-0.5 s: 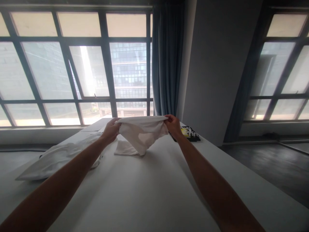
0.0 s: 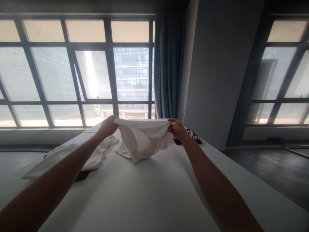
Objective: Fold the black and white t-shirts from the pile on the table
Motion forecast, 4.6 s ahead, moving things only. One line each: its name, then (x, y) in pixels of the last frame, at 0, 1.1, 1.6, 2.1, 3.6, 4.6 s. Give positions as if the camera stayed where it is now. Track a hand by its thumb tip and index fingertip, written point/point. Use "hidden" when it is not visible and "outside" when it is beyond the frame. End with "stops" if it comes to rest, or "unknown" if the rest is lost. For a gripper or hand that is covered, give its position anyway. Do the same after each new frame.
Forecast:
white t-shirt: (142, 137) (142, 146) (141, 138) (138, 161) stops
left hand: (119, 124)/(119, 123) (119, 143)/(117, 139) (114, 97)/(113, 100) (137, 139)/(137, 137) (126, 135)/(125, 136) (135, 142)/(132, 137)
right hand: (169, 125)/(168, 121) (170, 131)/(167, 132) unknown

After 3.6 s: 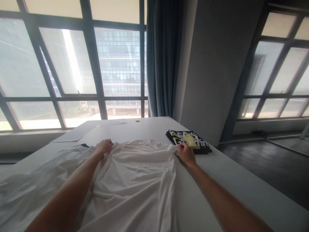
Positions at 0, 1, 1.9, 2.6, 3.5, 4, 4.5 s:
white t-shirt: (135, 184) (133, 185) (135, 174) (135, 194) (142, 191) (144, 222) outside
left hand: (112, 144)/(112, 145) (125, 154)/(121, 146) (124, 163)/(125, 157) outside outside outside outside
right hand: (179, 145)/(178, 146) (151, 162)/(154, 153) (150, 164)/(153, 161) (181, 212)/(179, 200) (192, 195)/(190, 185) (194, 202)/(195, 193) (197, 215)/(204, 214)

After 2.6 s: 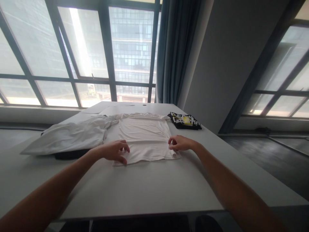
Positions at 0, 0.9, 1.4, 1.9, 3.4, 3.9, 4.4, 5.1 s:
white t-shirt: (143, 137) (147, 138) (148, 150) (148, 157) (153, 155) (154, 156) (149, 150) (144, 145)
left hand: (128, 165)/(130, 154) (124, 158)/(121, 158) (124, 157)/(124, 156) (121, 167)/(117, 162) unknown
right hand: (169, 149)/(169, 146) (179, 146)/(179, 143) (178, 148)/(181, 146) (179, 152)/(183, 153) (177, 143)/(176, 141) (176, 141)/(176, 141) (154, 126)/(156, 127) (150, 120)/(151, 121)

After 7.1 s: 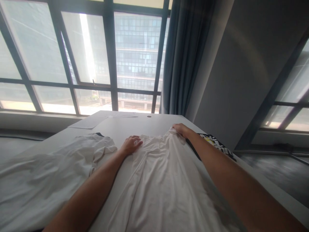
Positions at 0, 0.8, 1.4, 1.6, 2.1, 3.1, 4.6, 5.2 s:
white t-shirt: (159, 180) (150, 178) (150, 176) (150, 178) (150, 178) (151, 159) (160, 179) (166, 191)
left hand: (142, 142)/(141, 141) (135, 137)/(136, 132) (140, 138)/(140, 136) (144, 145)/(143, 145) (140, 142)/(142, 140) (142, 146)/(140, 144) (142, 222)/(144, 196) outside/(144, 225)

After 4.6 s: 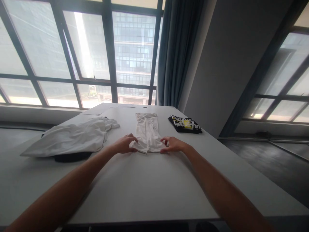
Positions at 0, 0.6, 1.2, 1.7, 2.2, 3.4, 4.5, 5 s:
white t-shirt: (148, 135) (149, 136) (147, 137) (150, 147) (148, 141) (147, 141) stops
left hand: (137, 151)/(138, 144) (137, 149)/(137, 149) (137, 151)/(136, 150) (139, 146)/(139, 145) (137, 144)/(137, 138) (139, 142)/(140, 137) (141, 145)/(141, 139) (150, 144)/(149, 137)
right hand: (162, 152)/(160, 143) (165, 146)/(163, 146) (161, 150)/(160, 148) (163, 143)/(162, 146) (159, 144)/(158, 138) (157, 139)/(155, 135) (159, 137)/(160, 132) (151, 142)/(151, 135)

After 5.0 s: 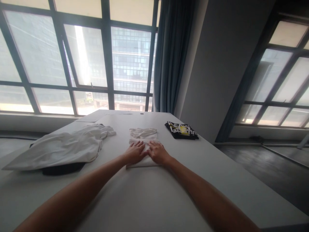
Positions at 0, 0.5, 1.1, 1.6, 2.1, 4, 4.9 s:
white t-shirt: (143, 147) (145, 149) (146, 149) (145, 155) (145, 150) (208, 150) (203, 148)
left hand: (147, 152)/(146, 145) (134, 154)/(131, 144) (132, 158)/(130, 161) (136, 139)/(132, 136) (130, 140)/(132, 135) (127, 149)/(127, 148) (109, 142)/(105, 138)
right hand: (148, 150)/(148, 143) (159, 151)/(158, 145) (161, 158)/(159, 158) (157, 140)/(157, 141) (158, 142)/(155, 140) (184, 148)/(185, 145) (169, 147)/(170, 146)

